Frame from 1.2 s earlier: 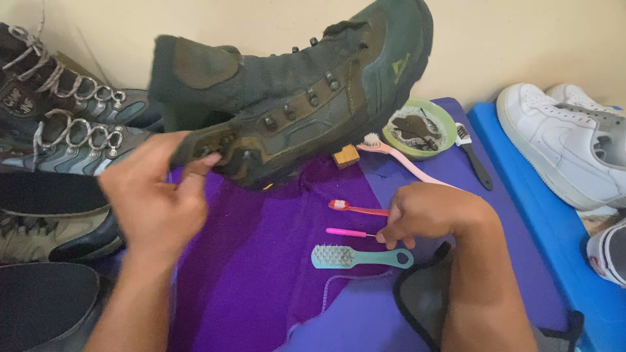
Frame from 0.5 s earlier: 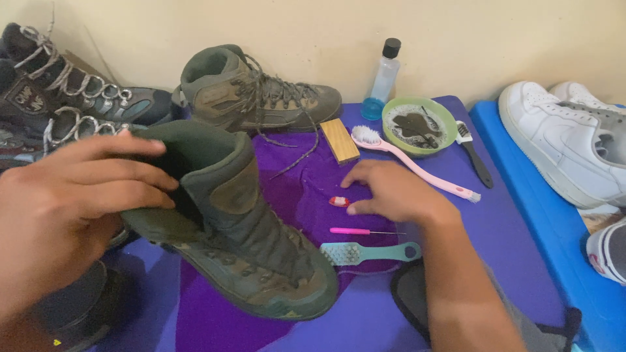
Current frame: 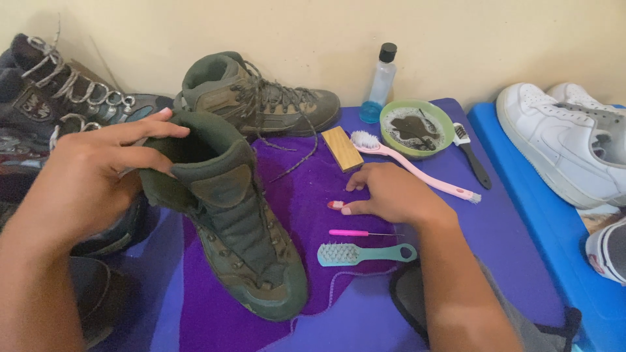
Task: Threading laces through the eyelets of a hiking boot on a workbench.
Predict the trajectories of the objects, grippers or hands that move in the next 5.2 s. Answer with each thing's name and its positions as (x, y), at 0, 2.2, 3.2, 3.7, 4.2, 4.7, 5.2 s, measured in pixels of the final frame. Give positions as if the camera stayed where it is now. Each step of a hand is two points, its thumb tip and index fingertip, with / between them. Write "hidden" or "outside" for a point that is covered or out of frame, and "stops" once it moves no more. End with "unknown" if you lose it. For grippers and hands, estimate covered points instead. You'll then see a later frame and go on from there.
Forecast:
dark green unlaced hiking boot: (235, 217) (248, 239) (248, 239) (242, 218) (248, 137) (276, 118) (301, 101)
tan and gray laced hiking boot: (254, 100) (468, 61) (473, 58) (475, 59) (499, 59) (475, 64) (429, 62)
gray-brown bootlace: (272, 98) (483, 76) (493, 83) (495, 84) (518, 89) (489, 93) (438, 100)
left hand: (126, 170)/(165, 181) (364, 104)/(360, 111) (283, 195)/(239, 155) (211, 171)/(187, 162) (215, 42)/(179, 40) unknown
right hand: (342, 211)/(349, 192) (381, 128)/(478, 88) (390, 121)/(481, 86) (391, 120)/(479, 86) (400, 116)/(489, 91) (393, 119)/(477, 90) (366, 135)/(471, 90)

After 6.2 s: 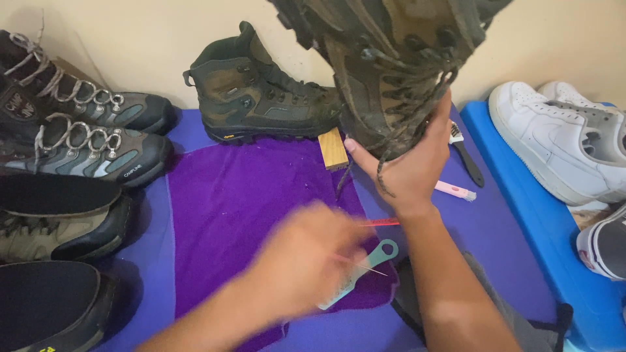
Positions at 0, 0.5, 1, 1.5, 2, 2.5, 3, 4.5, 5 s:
tan and gray laced hiking boot: (391, 59) (238, 99) (228, 157) (270, 166) (277, 180) (274, 177) (272, 179) (285, 211) (281, 198)
gray-brown bootlace: (416, 98) (298, 131) (239, 165) (270, 185) (277, 199) (277, 196) (275, 198) (289, 215) (285, 207)
red toothbrush: (381, 222) (381, 222) (346, 221) (354, 204) (384, 224) stops
pink-handled pick tool: (352, 262) (338, 258) (338, 258) (338, 258) (338, 258) (336, 269) (335, 278) (364, 177) (333, 166)
teal scrub brush: (362, 271) (348, 272) (348, 272) (348, 272) (344, 280) (341, 286) (341, 296) (390, 193) (373, 193)
left hand: (361, 265)/(368, 232) (243, 176)/(259, 130) (179, 143)/(232, 116) (226, 142)/(271, 141) (235, 147)/(275, 142) (234, 147)/(274, 142) (231, 144)/(274, 140) (232, 168)/(278, 174) (238, 143)/(279, 154)
right hand: (348, 140)/(445, 88) (291, 207)/(328, 113) (340, 217)/(336, 202) (375, 213)/(377, 206) (363, 288)/(346, 249) (366, 279)/(359, 270) (370, 277)/(363, 275) (380, 178)/(381, 166) (353, 278)/(354, 277)

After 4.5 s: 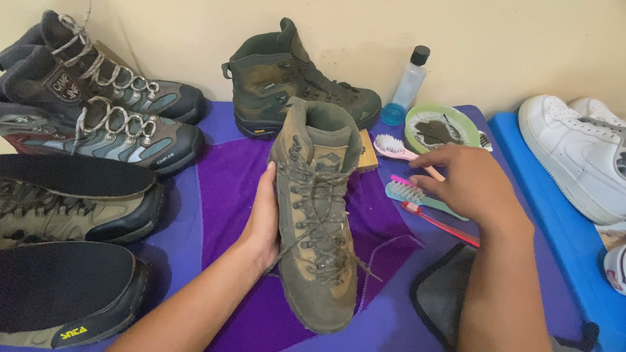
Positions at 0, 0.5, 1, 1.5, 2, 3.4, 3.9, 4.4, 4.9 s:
tan and gray laced hiking boot: (316, 210) (314, 197) (326, 201) (324, 192) (326, 198) (325, 207) stops
gray-brown bootlace: (320, 215) (316, 207) (330, 211) (319, 196) (327, 201) (325, 181) (324, 183) (325, 194) (325, 194)
teal scrub brush: (425, 200) (439, 205) stops
left hand: (268, 164)/(309, 173) (278, 140)/(311, 154) (281, 155)/(321, 163) (285, 151)/(321, 173) (284, 151)/(322, 163) (295, 166)/(289, 163) (288, 191)/(278, 197) (267, 154)/(265, 166) (268, 155)/(266, 151)
right hand: (410, 184)/(411, 172) (384, 283)/(382, 282) (374, 165)/(386, 157) (311, 232)/(309, 227) (384, 224)/(355, 228) (385, 160)/(385, 155) (413, 150)/(404, 148) (421, 176)/(411, 179) (360, 167)/(365, 151)

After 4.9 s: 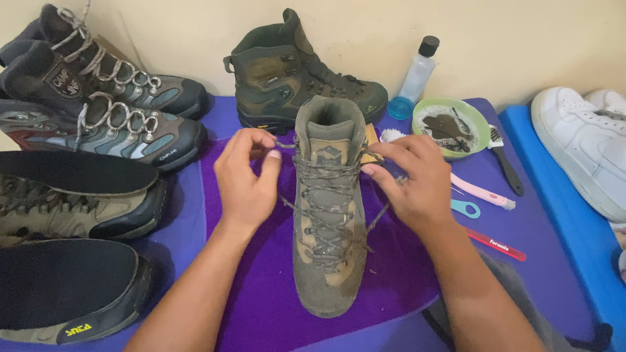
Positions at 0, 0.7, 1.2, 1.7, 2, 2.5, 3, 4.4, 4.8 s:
left hand: (272, 151)/(270, 147) (286, 142)/(285, 157) (302, 175)/(290, 187) (304, 164)/(312, 162) (320, 175)/(323, 163) (311, 169)/(309, 171) (265, 140)/(279, 144) (284, 147)/(282, 149) (284, 163)/(275, 142)
right hand: (366, 162)/(371, 146) (372, 143)/(375, 148) (366, 175)/(373, 186) (357, 167)/(354, 158) (355, 170)/(352, 166) (388, 150)/(378, 151) (400, 148)/(396, 156) (446, 139)/(416, 132) (445, 130)/(443, 118)

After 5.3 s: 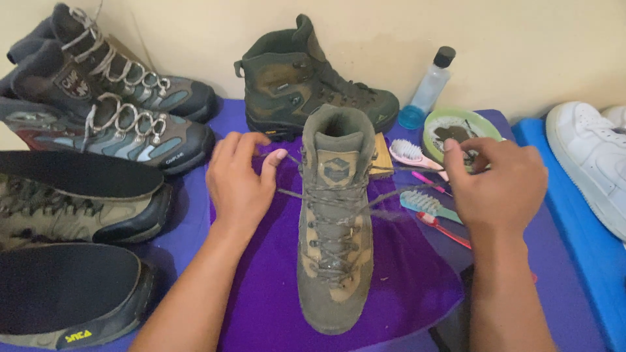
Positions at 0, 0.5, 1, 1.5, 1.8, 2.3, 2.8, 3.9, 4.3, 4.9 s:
gray-brown bootlace: (335, 203) (336, 205) (336, 206) (336, 205) (335, 206) (334, 202) (337, 201) (334, 192) (336, 210) (338, 181)
left hand: (279, 149)/(271, 146) (300, 166)/(297, 166) (299, 158)/(300, 163) (297, 179)/(292, 186) (307, 195)/(290, 204) (309, 185)/(321, 181) (315, 184)/(319, 189) (284, 174)/(291, 182) (313, 191)/(309, 189) (281, 171)/(262, 186)
right hand: (448, 147)/(452, 152) (385, 171)/(382, 161) (377, 164)/(375, 166) (372, 188)/(375, 188) (376, 206)/(384, 216) (369, 184)/(361, 174) (381, 180)/(379, 179) (406, 163)/(397, 177) (379, 206)/(370, 188) (486, 147)/(451, 159)

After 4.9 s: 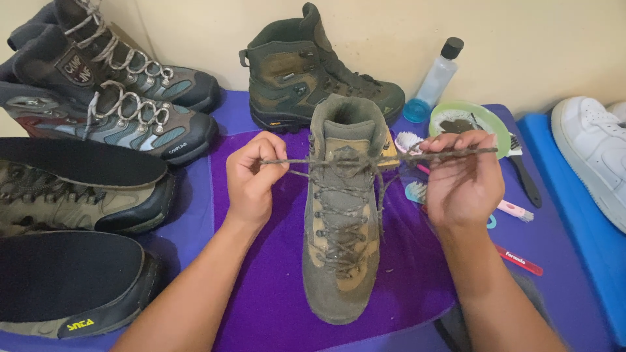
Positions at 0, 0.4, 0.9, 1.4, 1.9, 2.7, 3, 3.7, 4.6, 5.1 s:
gray-brown bootlace: (344, 171) (345, 168) (345, 147) (346, 100) (347, 123) (345, 168) (345, 173) (344, 187) (341, 204) (341, 204)
left hand: (287, 160)/(268, 176) (229, 137)/(270, 170) (231, 136)/(267, 139) (251, 141)/(231, 101) (249, 147)/(178, 114) (216, 143)/(230, 126) (196, 143)/(268, 126) (268, 161)/(296, 197) (292, 152)/(282, 158) (305, 161)/(302, 154)
right hand: (496, 137)/(459, 150) (518, 138)/(473, 146) (462, 146)/(472, 109) (460, 133)/(541, 105) (438, 126)/(536, 105) (492, 179)/(511, 120) (501, 167)/(470, 128) (447, 158)/(428, 177) (379, 166)/(385, 153) (385, 159)/(383, 157)

